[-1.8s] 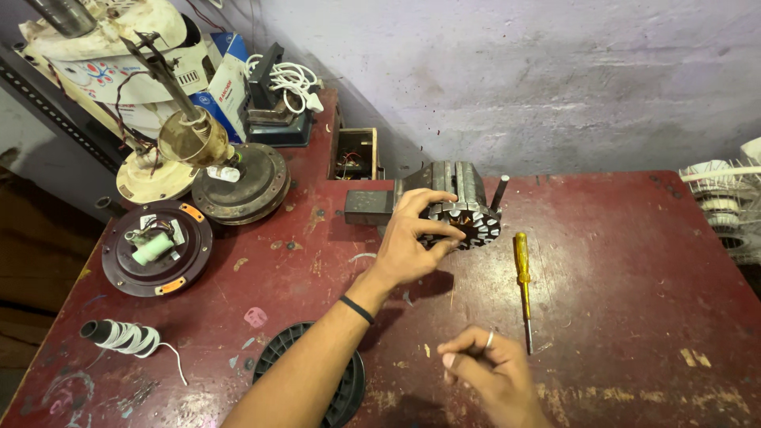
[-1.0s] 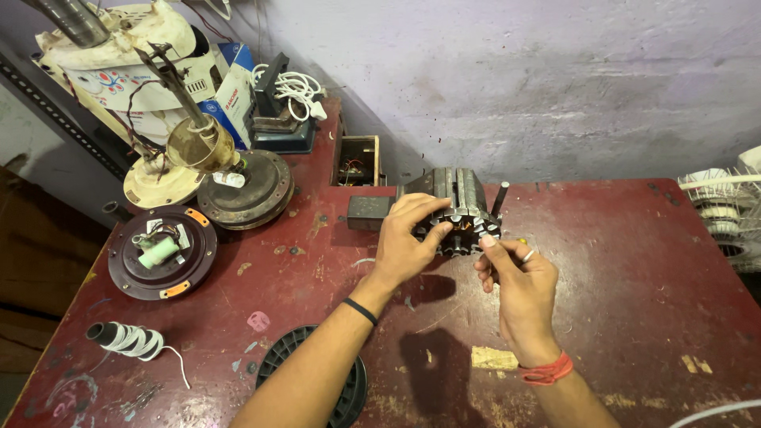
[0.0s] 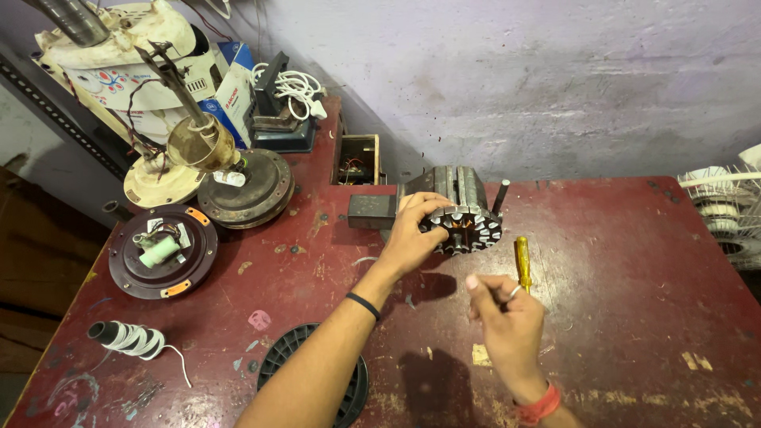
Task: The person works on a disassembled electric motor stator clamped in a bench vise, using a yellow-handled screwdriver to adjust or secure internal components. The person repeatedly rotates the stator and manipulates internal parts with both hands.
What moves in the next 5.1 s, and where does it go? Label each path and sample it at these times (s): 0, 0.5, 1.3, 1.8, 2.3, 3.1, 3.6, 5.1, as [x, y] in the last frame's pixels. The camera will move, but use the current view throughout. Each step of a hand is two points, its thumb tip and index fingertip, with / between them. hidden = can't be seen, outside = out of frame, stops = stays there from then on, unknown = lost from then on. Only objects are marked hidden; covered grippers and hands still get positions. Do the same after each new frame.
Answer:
left hand: [442, 232]/[452, 208] [448, 231]/[450, 199] [448, 228]/[447, 201] [447, 228]/[447, 201] [438, 238]/[459, 211] [459, 233]/[452, 225] [451, 221]/[442, 212] [439, 234]/[444, 209]
right hand: [473, 282]/[469, 285] [437, 366]/[438, 377] [466, 235]/[459, 238] [462, 244]/[454, 242] [456, 331]/[447, 328] [480, 316]/[471, 319] [476, 240]/[474, 237] [466, 250]/[465, 241]

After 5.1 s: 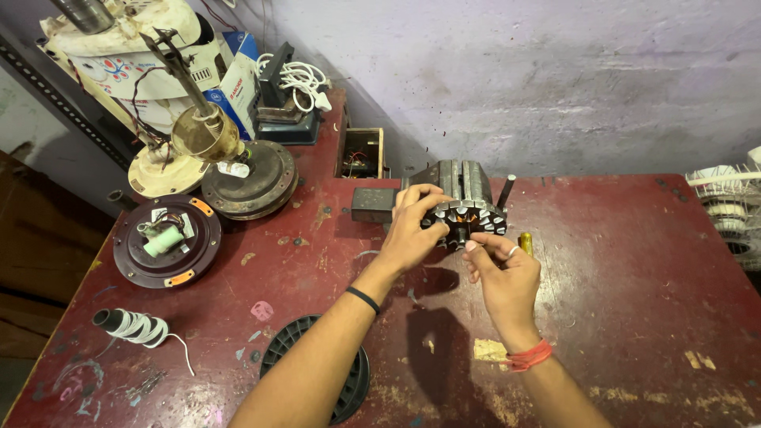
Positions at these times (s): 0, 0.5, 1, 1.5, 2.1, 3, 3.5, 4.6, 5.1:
thin copper wire: [465, 243] [462, 263] [447, 308] [451, 274] [456, 233] hidden hidden [426, 291] [459, 210]
left hand: [444, 230]/[450, 204] [447, 227]/[449, 202] [460, 224]/[458, 191] [459, 226]/[457, 192] [450, 218]/[447, 198] [450, 217]/[445, 193] [456, 219]/[449, 192] [464, 224]/[457, 215] [453, 219]/[457, 199]
right hand: [471, 246]/[471, 237] [472, 280]/[466, 275] [446, 346]/[440, 343] [430, 403]/[420, 383] [462, 234]/[460, 229] [422, 374]/[418, 370] [458, 281]/[449, 275] [476, 235]/[477, 222] [467, 208]/[468, 198]

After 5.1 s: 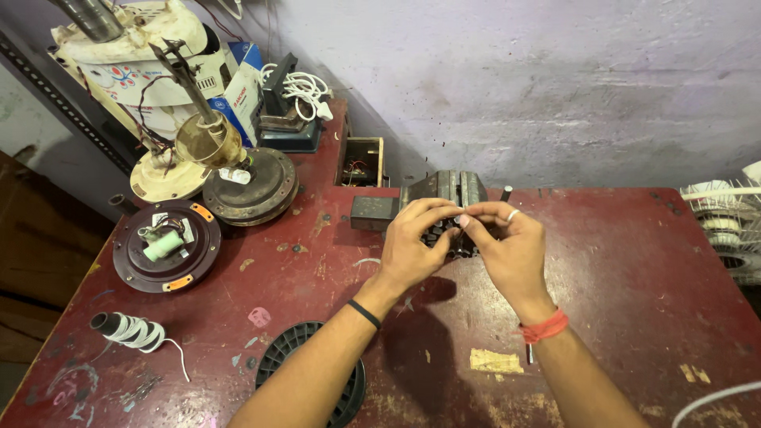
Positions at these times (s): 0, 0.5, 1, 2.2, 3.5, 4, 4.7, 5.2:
black plastic wire spool: [310, 376] [310, 376] [310, 376] [256, 339] [267, 350] stops
thin copper wire: [458, 221] [447, 307] [438, 386] hidden hidden hidden [482, 241] [478, 236]
left hand: [451, 230]/[456, 211] [417, 214]/[422, 202] [382, 200]/[386, 181] [291, 346]/[223, 294] [466, 245]/[466, 221] [458, 232]/[451, 226] [443, 234]/[462, 208] [438, 231]/[450, 204]
right hand: [466, 220]/[466, 209] [473, 350]/[465, 336] [478, 371]/[468, 377] [534, 346]/[527, 354] [504, 355]/[495, 354] [538, 269]/[526, 269] [497, 245]/[489, 241] [492, 240]/[484, 237]

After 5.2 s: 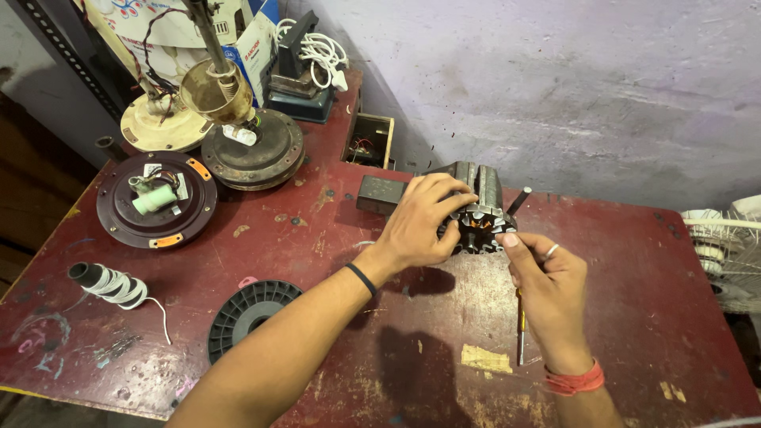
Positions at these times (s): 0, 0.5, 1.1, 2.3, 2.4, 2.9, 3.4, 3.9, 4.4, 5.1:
thin copper wire: [495, 235] [488, 253] [474, 276] hidden hidden hidden [500, 250] [491, 249] stops
left hand: [453, 224]/[470, 198] [454, 227]/[468, 204] [453, 229]/[465, 204] [474, 242]/[478, 231] [476, 240]/[477, 228] [472, 232]/[466, 227] [473, 228]/[481, 208] [459, 228]/[473, 198] [450, 226]/[465, 203] [470, 222]/[468, 202]
right hand: [509, 241]/[500, 237] [504, 260]/[494, 256] [490, 291]/[480, 285] [469, 347]/[462, 338] [477, 338]/[468, 330] [491, 325]/[479, 315] [519, 257]/[505, 255] [506, 254]/[494, 252] stops

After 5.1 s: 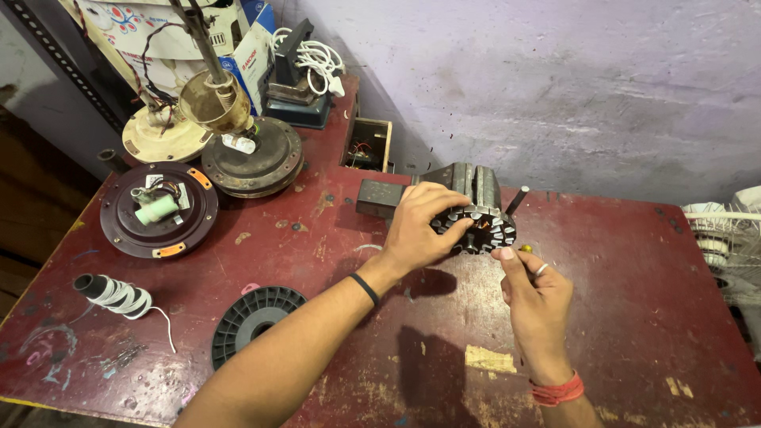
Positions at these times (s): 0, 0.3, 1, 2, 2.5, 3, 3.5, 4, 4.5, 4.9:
left hand: [467, 222]/[465, 202] [472, 235]/[469, 202] [458, 233]/[468, 208] [453, 227]/[464, 205] [469, 235]/[471, 224] [472, 236]/[471, 228] [473, 237]/[472, 229] [474, 237]/[473, 201] [475, 225]/[471, 195] [476, 225]/[469, 196]
right hand: [505, 255]/[494, 255] [506, 256]/[495, 255] [507, 263]/[495, 261] [506, 253]/[494, 261] [496, 272]/[486, 285] [497, 258]/[487, 269] [495, 272]/[484, 282] [499, 267]/[487, 273] [495, 290]/[485, 301] [493, 281]/[482, 291]

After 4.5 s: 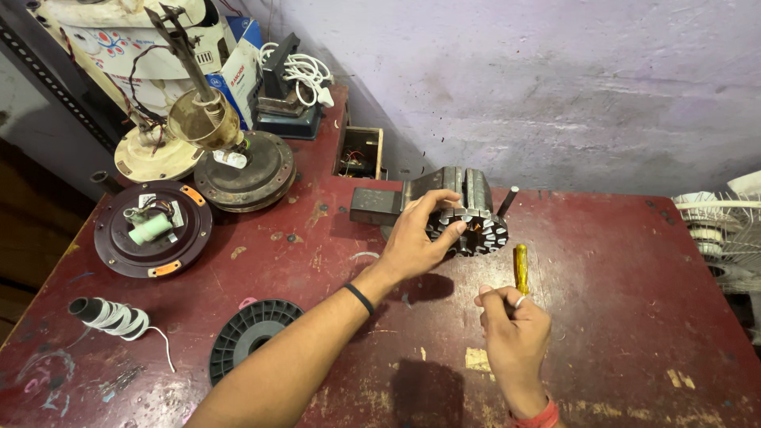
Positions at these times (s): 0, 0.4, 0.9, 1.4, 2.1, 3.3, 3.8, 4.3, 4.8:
thin copper wire: hidden hidden hidden hidden [464, 242] [482, 228] [480, 217] [481, 229] [469, 256]
left hand: [462, 225]/[457, 196] [464, 225]/[455, 197] [464, 229]/[456, 201] [465, 230]/[458, 202] [466, 228]/[466, 202] [464, 232]/[468, 214] [459, 233]/[462, 203] [460, 240]/[462, 207] [455, 240]/[458, 210]
right hand: [487, 290]/[477, 301] [484, 280]/[475, 291] [481, 299]/[470, 314] [413, 377]/[424, 404] [470, 244]/[465, 241] [491, 230]/[499, 227] [486, 216]/[493, 214] [485, 234]/[485, 222] [484, 268]/[469, 257]

